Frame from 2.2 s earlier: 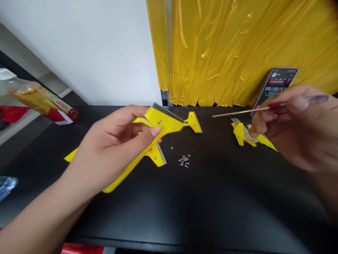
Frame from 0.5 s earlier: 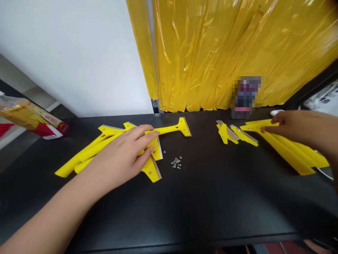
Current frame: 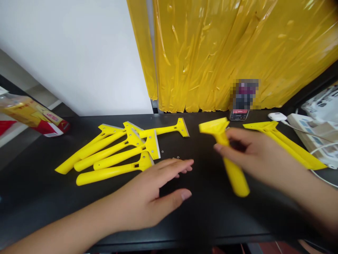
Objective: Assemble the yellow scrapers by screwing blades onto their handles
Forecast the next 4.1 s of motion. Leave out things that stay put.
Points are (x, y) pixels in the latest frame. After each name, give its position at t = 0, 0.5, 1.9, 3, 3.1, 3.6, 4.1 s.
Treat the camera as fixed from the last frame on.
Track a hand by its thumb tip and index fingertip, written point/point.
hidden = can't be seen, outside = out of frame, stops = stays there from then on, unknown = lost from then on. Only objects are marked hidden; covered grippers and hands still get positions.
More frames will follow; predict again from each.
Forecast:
small screwdriver: hidden hidden hidden hidden (213, 162) (205, 168) (204, 170)
yellow scraper handle: (229, 157) (168, 183) (159, 194) (157, 202) (158, 202) (157, 206) (156, 207)
metal scraper blade: hidden hidden (213, 128) (196, 164) (193, 168) (187, 172) (185, 174)
left hand: (187, 194)/(198, 164) (162, 146)/(179, 156) (177, 164)/(180, 177) (180, 168)/(182, 178) (181, 168)/(184, 179) (185, 173)/(187, 182) (186, 173)/(184, 183)
right hand: (217, 146)/(231, 153) (202, 142)/(206, 136) unknown

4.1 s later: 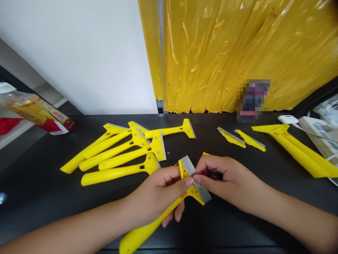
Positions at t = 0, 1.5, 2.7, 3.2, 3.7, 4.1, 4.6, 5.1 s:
small screwdriver: (214, 175) (218, 163) (210, 170) (215, 168) (220, 165) (224, 163) hidden hidden
yellow scraper handle: (164, 213) (166, 208) (163, 208) (162, 205) (175, 195) (190, 190) (197, 241) (170, 196)
metal scraper blade: (196, 179) (195, 175) (187, 162) (190, 162) (225, 194) (237, 196) (250, 222) (192, 157)
yellow clamp plate: (206, 154) (204, 173) (186, 173) (186, 169) (214, 196) (223, 197) (233, 225) (189, 166)
left hand: (195, 177)/(193, 188) (193, 179)/(196, 181) (188, 174)/(186, 181) (188, 170)/(185, 179) (189, 194)/(207, 178) (201, 208)/(212, 174) (231, 224)/(233, 243) (192, 166)/(194, 179)
right hand: (194, 178)/(201, 184) (196, 165)/(199, 175) (192, 174)/(199, 181) (201, 161)/(212, 175) (211, 169)/(223, 193) (203, 169)/(213, 179) (204, 213)/(216, 213) (205, 158)/(203, 168)

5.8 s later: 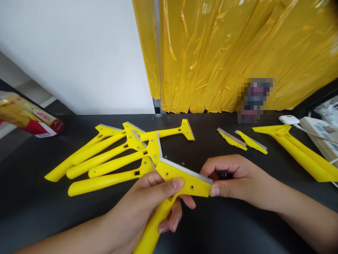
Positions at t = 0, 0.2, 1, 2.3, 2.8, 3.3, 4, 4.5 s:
small screwdriver: (224, 175) (222, 163) (206, 178) (225, 167) (202, 207) (220, 168) (226, 172) (218, 167)
yellow scraper handle: (160, 215) (158, 210) (151, 204) (154, 210) (154, 211) (156, 229) (154, 228) (157, 216)
metal scraper blade: (186, 170) (182, 164) (170, 152) (174, 156) (174, 156) (183, 167) (182, 164) (179, 161)
yellow clamp plate: (183, 181) (180, 174) (169, 160) (173, 165) (173, 165) (181, 178) (180, 174) (178, 169)
left hand: (185, 177)/(194, 203) (183, 173)/(191, 198) (172, 159)/(178, 179) (179, 167)/(184, 185) (177, 167)/(185, 188) (186, 178)/(194, 206) (185, 176)/(189, 193) (185, 173)/(185, 186)
right hand: (205, 192)/(205, 190) (203, 185)/(203, 177) (199, 170)/(196, 175) (199, 170)/(201, 187) (195, 193)/(193, 200) (201, 185)/(205, 182) (200, 182)/(198, 186) (195, 175)/(199, 183)

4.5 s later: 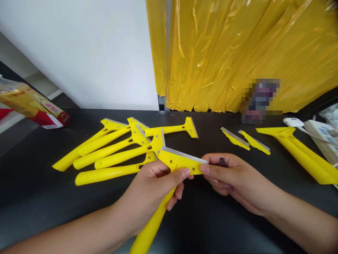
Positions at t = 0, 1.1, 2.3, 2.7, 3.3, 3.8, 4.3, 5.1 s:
small screwdriver: (223, 162) (213, 162) (210, 152) (209, 152) (210, 151) (218, 152) (232, 158) (231, 160)
yellow scraper handle: (162, 206) (163, 205) (156, 185) (157, 186) (157, 187) (154, 189) (158, 192) (162, 195)
metal scraper blade: (184, 155) (183, 156) (171, 144) (172, 144) (171, 144) (169, 144) (175, 148) (181, 154)
yellow clamp plate: (182, 163) (181, 164) (170, 151) (170, 151) (170, 151) (168, 151) (173, 155) (179, 161)
left hand: (190, 167)/(189, 180) (189, 165)/(191, 180) (176, 152)/(179, 166) (177, 153)/(180, 167) (176, 153)/(179, 167) (173, 154)/(178, 166) (177, 158)/(181, 170) (182, 164)/(188, 179)
right hand: (200, 170)/(203, 177) (198, 169)/(203, 179) (209, 143)/(210, 151) (206, 144)/(207, 153) (208, 145)/(208, 150) (217, 149)/(216, 154) (239, 155)/(233, 158) (235, 158)/(232, 159)

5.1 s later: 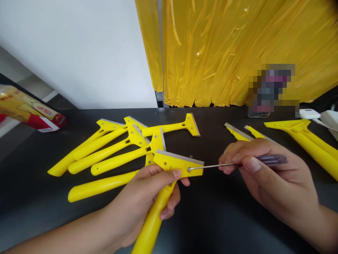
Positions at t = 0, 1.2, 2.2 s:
small screwdriver: (239, 164) (240, 174) (247, 204)
yellow scraper handle: (160, 205) (159, 206) (161, 221)
metal scraper blade: (180, 157) (180, 159) (185, 166)
yellow clamp plate: (178, 165) (178, 167) (183, 174)
small silver screw: (190, 169) (189, 173) (193, 183)
left hand: (182, 168)/(188, 186) (182, 169)/(187, 187) (188, 181)/(191, 196)
right hand: (243, 162)/(240, 164) (240, 174)/(235, 180) (268, 252)/(236, 207)

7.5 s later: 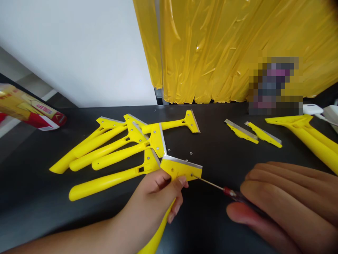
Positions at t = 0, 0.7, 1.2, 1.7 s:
small screwdriver: (238, 197) (251, 138) (213, 167) (210, 171)
yellow scraper handle: (164, 215) (173, 223) (177, 243) outside
metal scraper blade: (183, 162) (205, 181) (221, 200) (238, 234)
yellow clamp plate: (181, 170) (202, 191) (215, 210) (228, 244)
small silver screw: (192, 175) (212, 200) (227, 227) outside
left hand: (187, 176)/(186, 190) (193, 180)/(201, 195) (207, 205)/(211, 212) (223, 244)/(228, 253)
right hand: (231, 207)/(252, 218) (250, 117)/(248, 126) (207, 163)/(192, 153) (205, 166)/(202, 171)

